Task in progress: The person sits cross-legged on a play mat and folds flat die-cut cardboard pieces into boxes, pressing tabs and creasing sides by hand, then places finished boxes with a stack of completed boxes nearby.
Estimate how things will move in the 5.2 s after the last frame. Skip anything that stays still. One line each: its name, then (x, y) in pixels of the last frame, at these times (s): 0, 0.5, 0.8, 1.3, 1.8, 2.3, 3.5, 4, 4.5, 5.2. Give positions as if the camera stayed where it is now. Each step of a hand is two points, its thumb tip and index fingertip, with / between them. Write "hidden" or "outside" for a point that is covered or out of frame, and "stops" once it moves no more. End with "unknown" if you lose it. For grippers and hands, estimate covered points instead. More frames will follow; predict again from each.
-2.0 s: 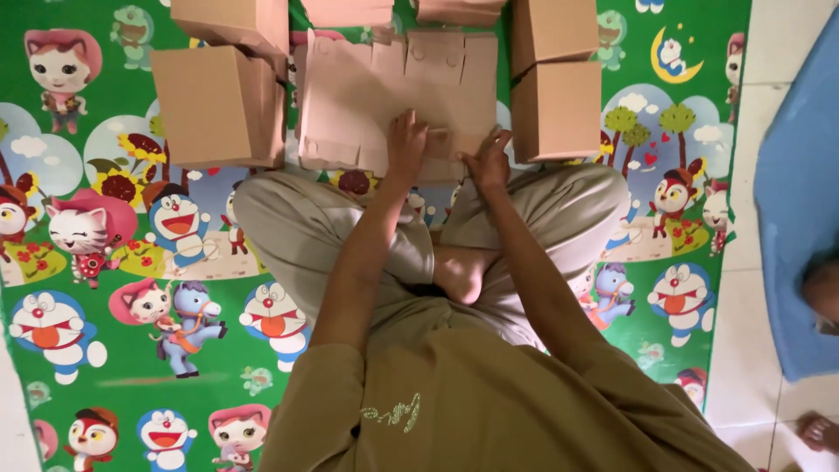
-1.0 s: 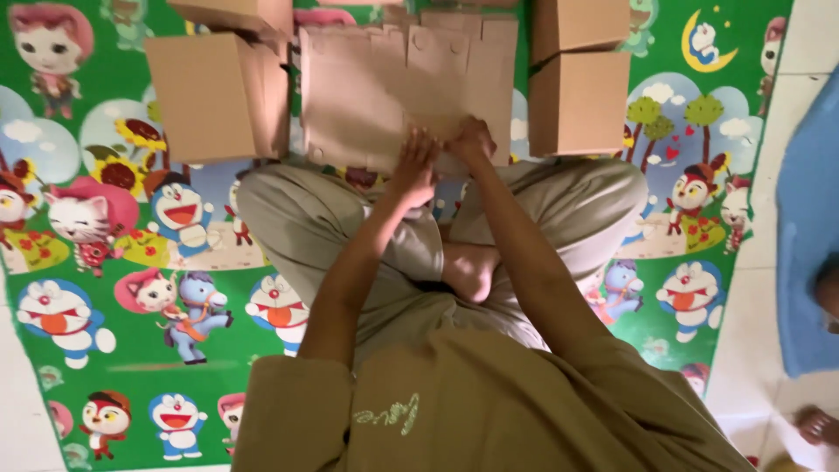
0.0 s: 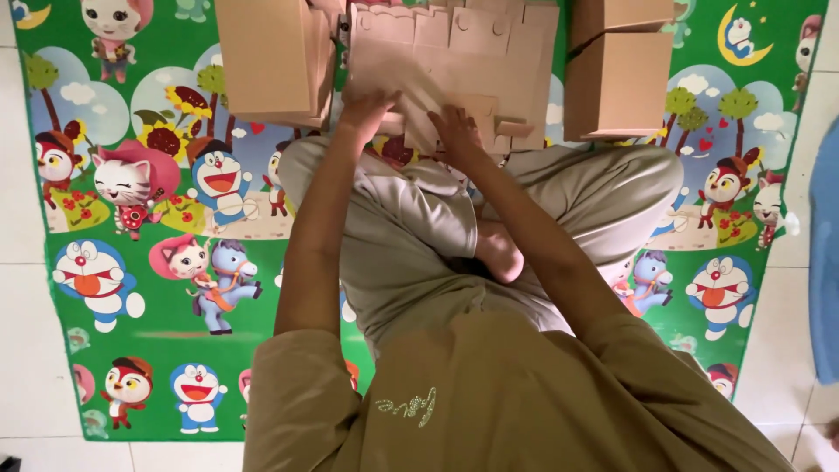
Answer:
die-cut brown cardboard box blank: (443, 81) (448, 87) (448, 89) (438, 84) (425, 80) (441, 80) (440, 79) (450, 99) (440, 96) (421, 84)
left hand: (394, 102)/(387, 103) (385, 113)/(399, 82) (406, 121)/(399, 89) (403, 167)/(406, 118) (393, 175)/(408, 174) (360, 177)/(373, 156) (362, 124)/(350, 113) (358, 127)/(354, 125) (379, 130)/(388, 83) (486, 66)/(488, 59)
right hand: (439, 160)/(430, 116) (432, 153)/(439, 110) (424, 120)/(467, 96) (408, 127)/(453, 81) (372, 146)/(384, 118) (422, 127)/(408, 115) (412, 165)/(408, 119) (499, 148)/(504, 133) (510, 108)/(514, 67) (509, 108)/(515, 66)

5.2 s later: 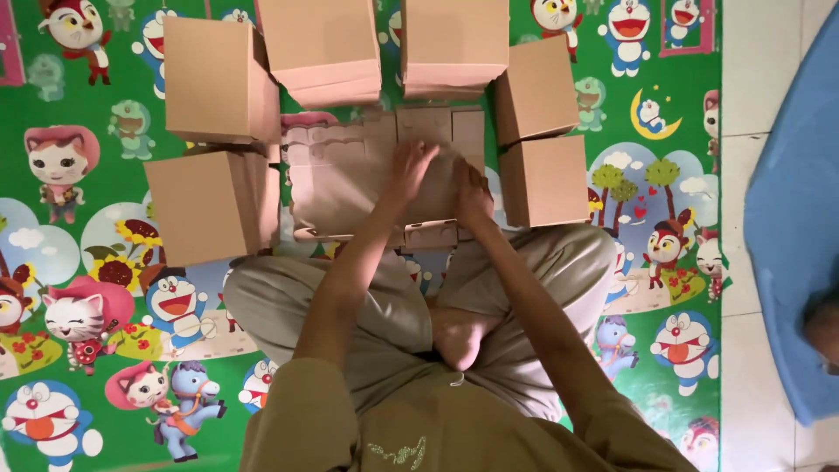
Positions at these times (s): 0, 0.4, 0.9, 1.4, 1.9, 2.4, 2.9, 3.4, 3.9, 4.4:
die-cut brown cardboard box blank: (374, 181) (387, 166) (395, 172) (399, 167) (395, 175) (397, 182) (392, 192) (395, 192) (384, 205) (399, 234)
left hand: (433, 157)/(434, 152) (407, 171)/(423, 145) (396, 173)/(396, 156) (404, 193)/(406, 161) (354, 151)/(335, 125) (361, 193)/(336, 158) (389, 206)/(368, 160) (398, 171)/(367, 138) (489, 217)/(486, 211) (426, 274)/(419, 266)
right hand: (460, 196)/(460, 159) (451, 198)/(434, 154) (441, 209)/(430, 155) (446, 203)/(418, 162) (446, 207)/(417, 166) (439, 201)/(415, 160) (392, 189)/(408, 160) (436, 176)/(444, 164) (437, 245)/(450, 234) (463, 278)/(466, 284)

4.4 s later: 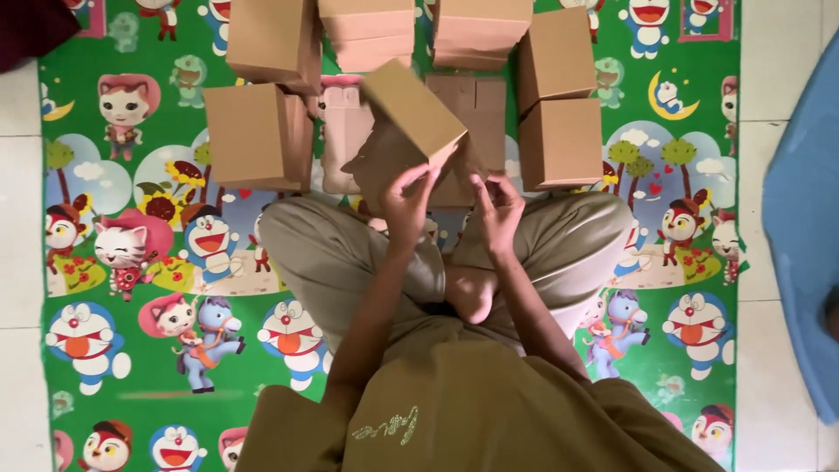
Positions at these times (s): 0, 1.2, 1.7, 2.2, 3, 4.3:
die-cut brown cardboard box blank: (413, 131) (403, 175) (436, 115) (386, 140) (409, 155) (440, 163)
left hand: (437, 171)/(431, 165) (452, 206)/(445, 193) (494, 173)/(498, 153) (418, 219)/(413, 214) (452, 206)/(448, 212) (469, 227)/(464, 219)
right hand: (470, 178)/(474, 184) (463, 204)/(468, 197) (468, 183)/(479, 172) (489, 204)/(492, 198) (478, 180)/(481, 182) (472, 220)/(472, 219)

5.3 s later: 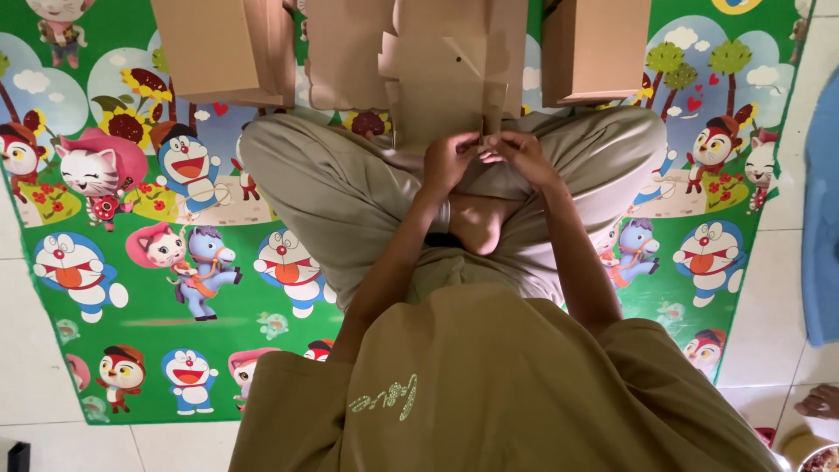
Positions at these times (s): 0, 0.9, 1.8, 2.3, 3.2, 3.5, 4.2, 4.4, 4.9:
die-cut brown cardboard box blank: (443, 72) (445, 71) (448, 66) (407, 99) (414, 139) (417, 136) (414, 131) (418, 142) (426, 151)
left hand: (481, 149)/(479, 135) (464, 147)/(471, 137) (474, 99)/(473, 92) (472, 129)/(471, 128) (452, 152)/(442, 146) (402, 172)/(392, 164) (376, 200)/(364, 185) (396, 191)/(384, 174) (454, 168)/(442, 151)
right hand: (481, 140)/(477, 142) (464, 149)/(470, 147) (502, 123)/(502, 121) (482, 116)/(488, 121) (483, 122)/(480, 120) (483, 121)/(484, 119) (473, 123)/(484, 120) (472, 132)/(487, 125) (476, 138)/(493, 132)

